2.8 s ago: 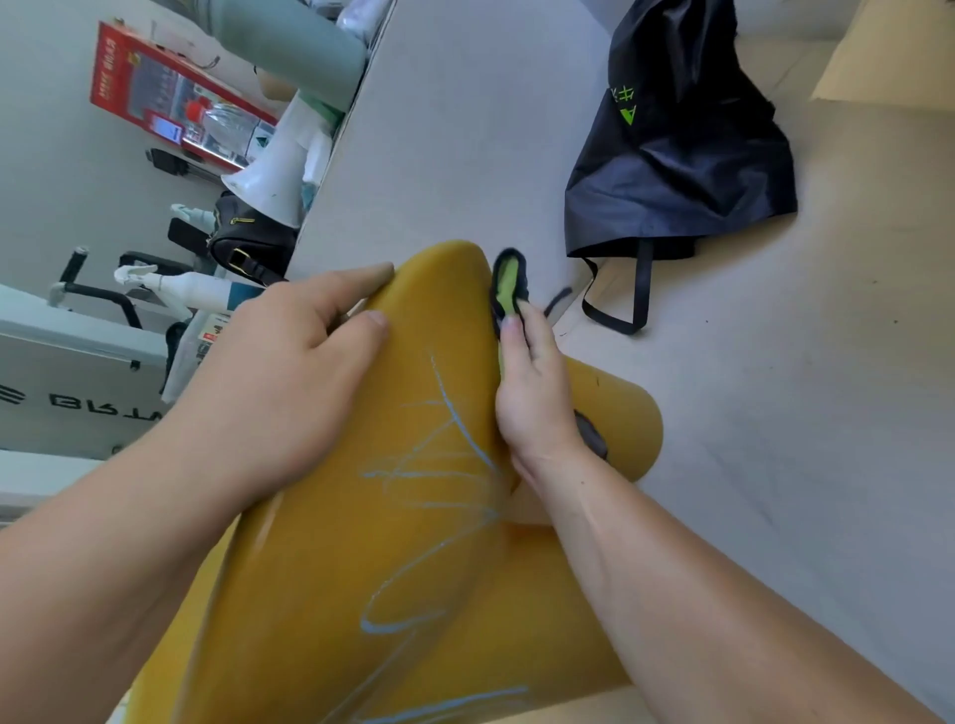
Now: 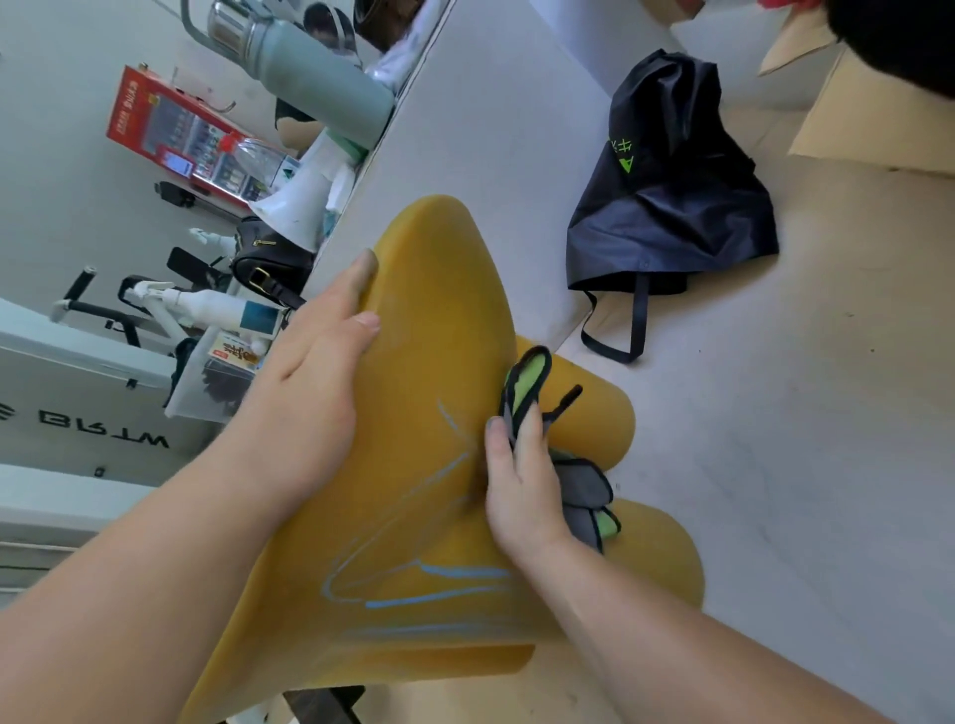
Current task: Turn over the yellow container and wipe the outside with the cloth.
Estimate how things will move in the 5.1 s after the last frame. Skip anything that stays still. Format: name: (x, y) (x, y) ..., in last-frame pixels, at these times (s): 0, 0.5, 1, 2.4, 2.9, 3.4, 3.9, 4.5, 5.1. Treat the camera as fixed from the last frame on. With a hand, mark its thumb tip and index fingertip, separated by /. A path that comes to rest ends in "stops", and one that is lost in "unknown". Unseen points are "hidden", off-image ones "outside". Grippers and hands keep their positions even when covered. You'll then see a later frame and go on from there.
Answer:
yellow plastic chair-shaped container: (410, 515) (385, 548) (376, 568) (319, 597) (324, 610) (328, 626) (343, 615) (358, 597) (389, 527)
green and gray cloth: hidden (564, 439) (556, 403) (489, 435) (498, 452) (489, 411) (467, 319) (571, 498) (635, 457)
left hand: (345, 292)/(391, 239) (334, 278)/(374, 238) (320, 542)/(287, 410) (297, 516)/(322, 386) (305, 519)/(321, 388) (281, 505)/(314, 390) (296, 499)/(321, 386) (285, 532)/(302, 443) (349, 386)/(357, 313)

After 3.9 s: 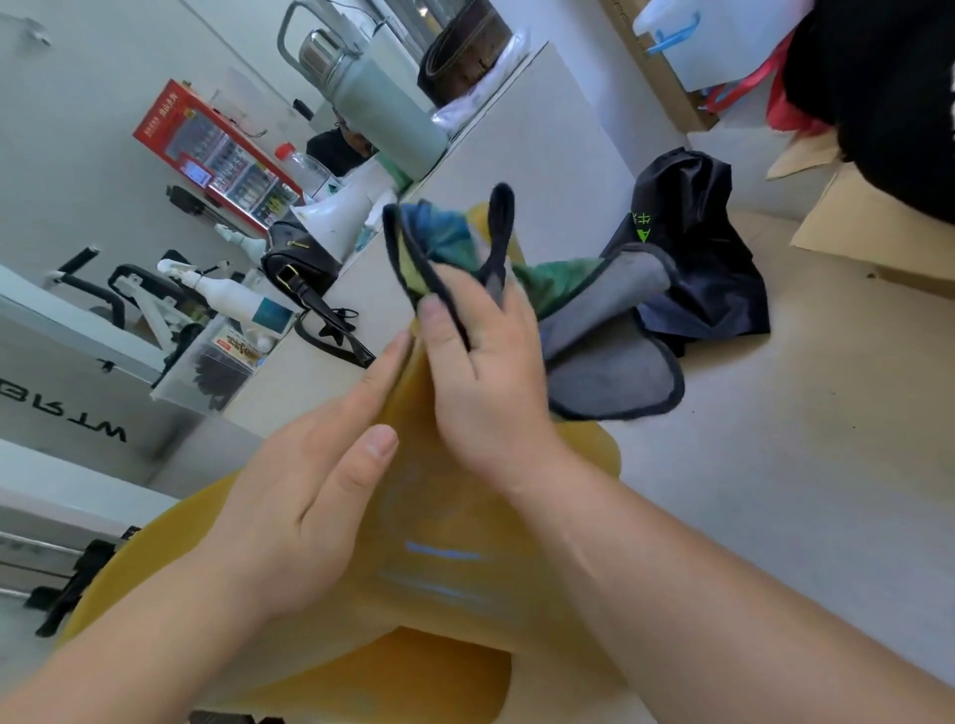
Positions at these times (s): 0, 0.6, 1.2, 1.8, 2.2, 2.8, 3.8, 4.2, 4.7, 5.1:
yellow plastic chair-shaped container: (410, 552) (418, 543) (452, 483) (467, 444) (465, 422) (463, 439) (463, 452) (454, 450) (447, 458) (425, 463)
green and gray cloth: (545, 306) (593, 509) (646, 487) (673, 477) (640, 420) (642, 412) (633, 431) (658, 493) (557, 380) (553, 405)
left hand: (389, 427)/(413, 336) (355, 469)/(387, 386) (435, 344)/(459, 278) (455, 267)/(476, 206) (458, 268)/(478, 204) (457, 267)/(476, 206) (454, 274)/(469, 215) (454, 274)/(470, 216) (454, 271)/(473, 214) (446, 278)/(477, 229)
right hand: (436, 295)/(429, 254) (523, 508)/(521, 457) (599, 456)/(582, 444) (632, 442)/(622, 433) (601, 412)/(597, 399) (600, 411)/(600, 375) (598, 425)/(603, 402) (627, 495)/(644, 456) (535, 401)/(536, 353) (482, 446)/(492, 384)

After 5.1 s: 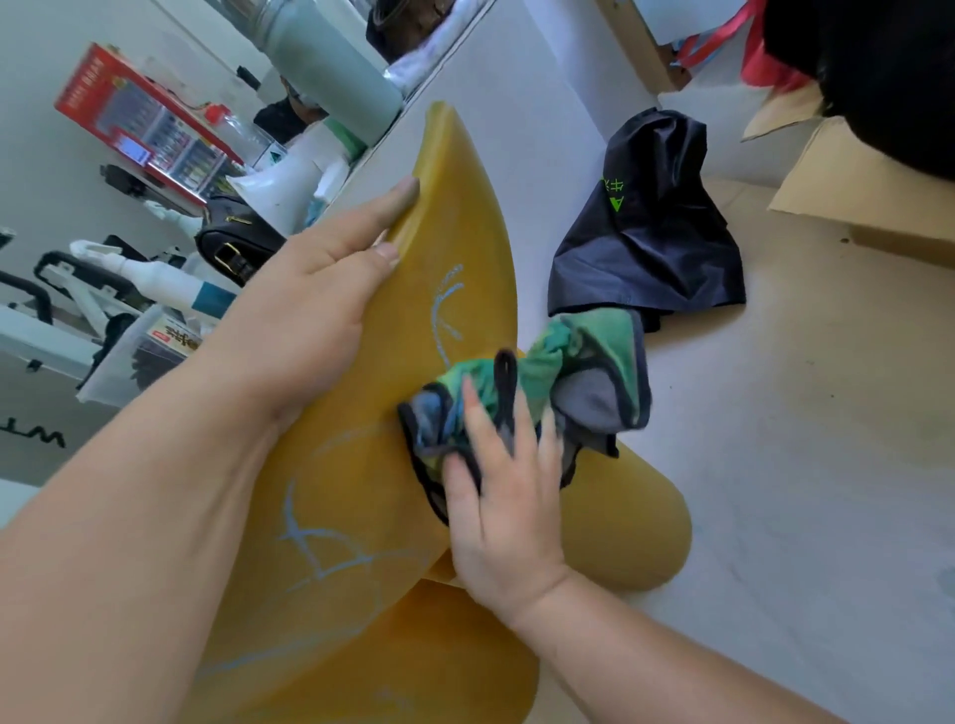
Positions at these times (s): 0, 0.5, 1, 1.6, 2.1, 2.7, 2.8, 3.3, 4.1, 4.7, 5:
yellow plastic chair-shaped container: (380, 470) (370, 463) (381, 461) (411, 483) (399, 485) (374, 528) (367, 530) (409, 508) (453, 455) (422, 453) (414, 425)
green and gray cloth: (530, 391) (503, 345) (521, 244) (585, 405) (647, 509) (630, 477) (650, 517) (593, 359) (628, 335) (501, 151) (533, 239)
left hand: (395, 243)/(430, 180) (337, 154)/(432, 182) (337, 144)/(432, 176) (349, 180)/(419, 172) (362, 204)/(416, 165) (279, 403)/(299, 306) (282, 454)/(289, 348) (356, 333)/(362, 253) (418, 227)/(483, 195) (341, 167)/(412, 172) (342, 161)/(418, 170)
right hand: (450, 443)/(459, 370) (437, 383)/(446, 306) (468, 234)/(478, 184) (506, 398)/(511, 350) (596, 477)/(611, 451) (578, 473)/(597, 437) (603, 487)/(622, 463) (546, 373)/(556, 325) (583, 327)/(591, 298) (486, 180)/(491, 131) (446, 228)/(454, 176)

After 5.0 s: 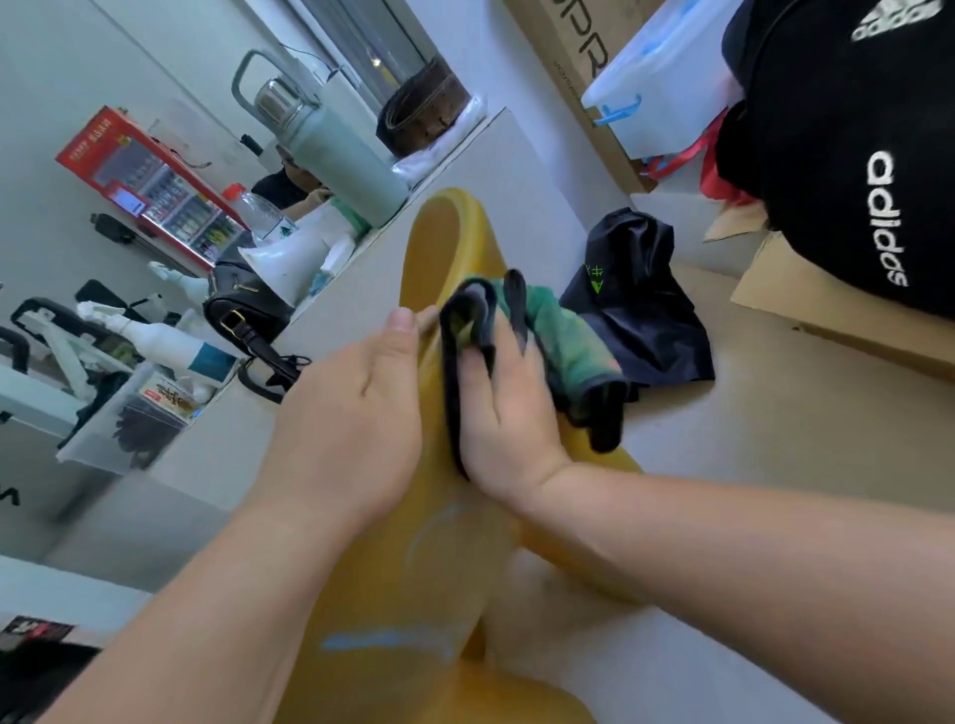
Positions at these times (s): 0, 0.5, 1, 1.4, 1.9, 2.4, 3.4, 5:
yellow plastic chair-shaped container: (440, 515) (414, 525) (458, 531) (485, 556) (476, 555) (474, 558) (475, 552) (344, 723)
green and gray cloth: (537, 343) (544, 435) (577, 368) (636, 509) (627, 458) (606, 504) (673, 534) hidden
left hand: (396, 298)/(449, 294) (401, 300)/(450, 294) (437, 329)/(443, 289) (458, 412)/(435, 309) (459, 433)/(434, 324) (450, 431)/(429, 326) (440, 434)/(434, 328) (356, 550)/(391, 466)
right hand: (465, 335)/(469, 286) (458, 451)/(480, 384) (541, 373)/(550, 348) (577, 491)/(601, 454) (610, 458)/(627, 436) (533, 540)/(560, 480) (639, 496)/(647, 483) unknown

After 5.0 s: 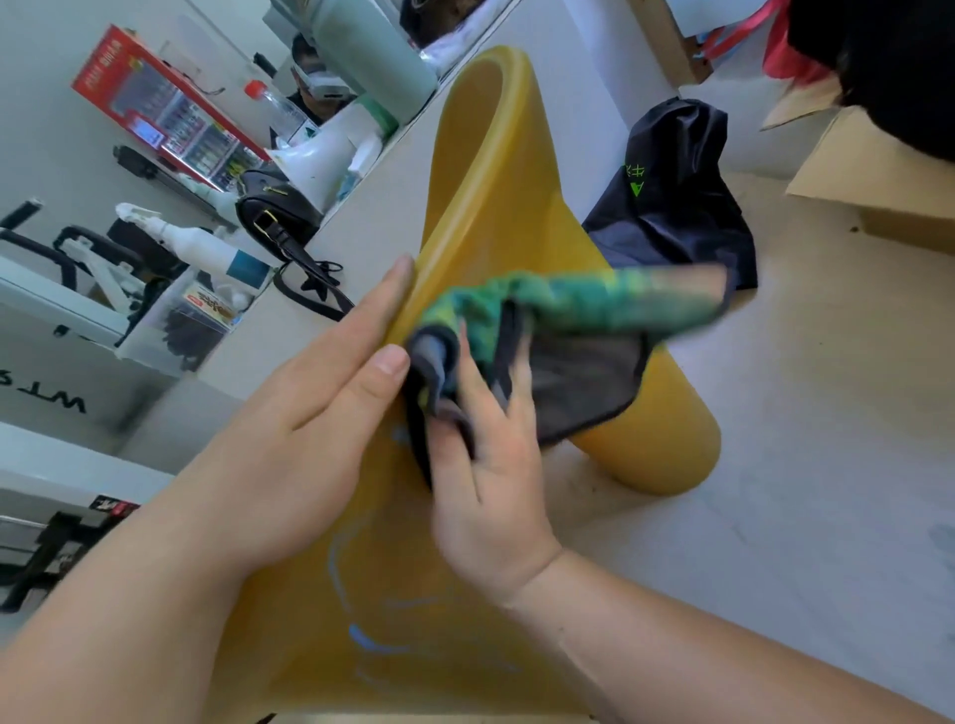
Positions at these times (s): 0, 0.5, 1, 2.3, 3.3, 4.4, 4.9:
yellow plastic chair-shaped container: (410, 478) (427, 462) (443, 447) (392, 498) (383, 489) (405, 490) (416, 486)
green and gray cloth: hidden (558, 373) (530, 362) (558, 463) (502, 444) (538, 324) (518, 467)

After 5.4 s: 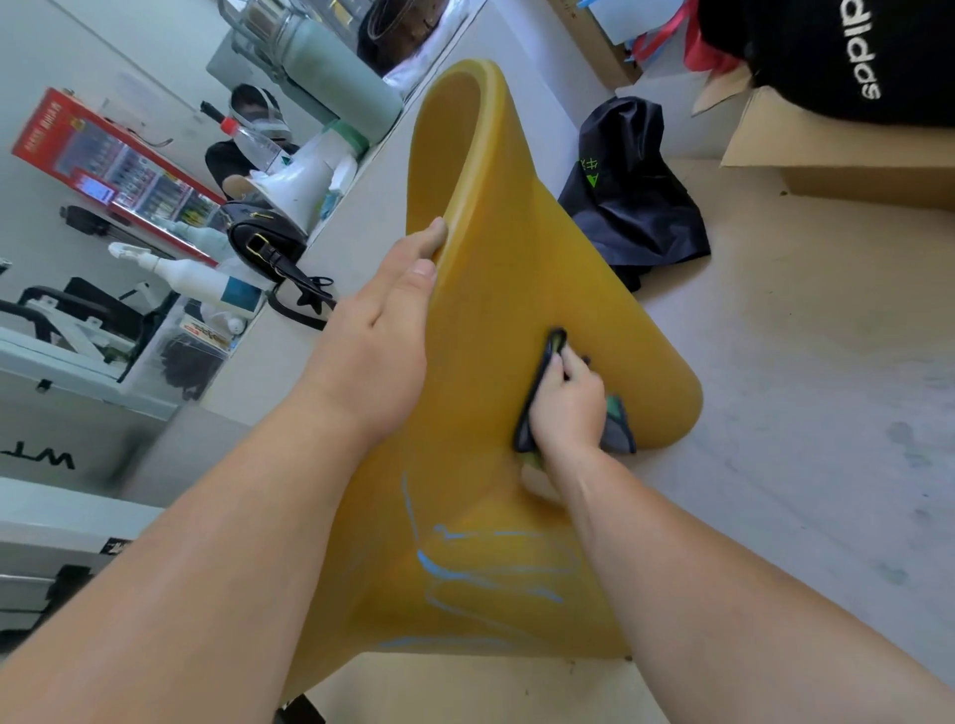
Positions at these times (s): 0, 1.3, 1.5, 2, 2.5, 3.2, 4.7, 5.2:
yellow plastic chair-shaped container: (470, 403) (472, 428) (435, 476) (393, 521) (351, 520) (431, 478) (479, 519) (433, 713)
green and gray cloth: (564, 381) (587, 559) (553, 580) (515, 555) (442, 447) (512, 511) (616, 550) (605, 628)
left hand: (413, 250)/(447, 215) (425, 297)/(440, 241) (345, 471)/(347, 393) (284, 559)/(306, 468) (250, 532)/(307, 474) (372, 493)/(379, 402) (391, 480)/(397, 388) (311, 705)/(339, 589)
right hand: (557, 359)/(551, 350) (528, 526)/(533, 481) (566, 542)/(571, 510) (481, 527)/(497, 471) (426, 417)/(456, 360) (480, 467)/(497, 400) (593, 507)/(594, 468) (571, 577)/(582, 519)

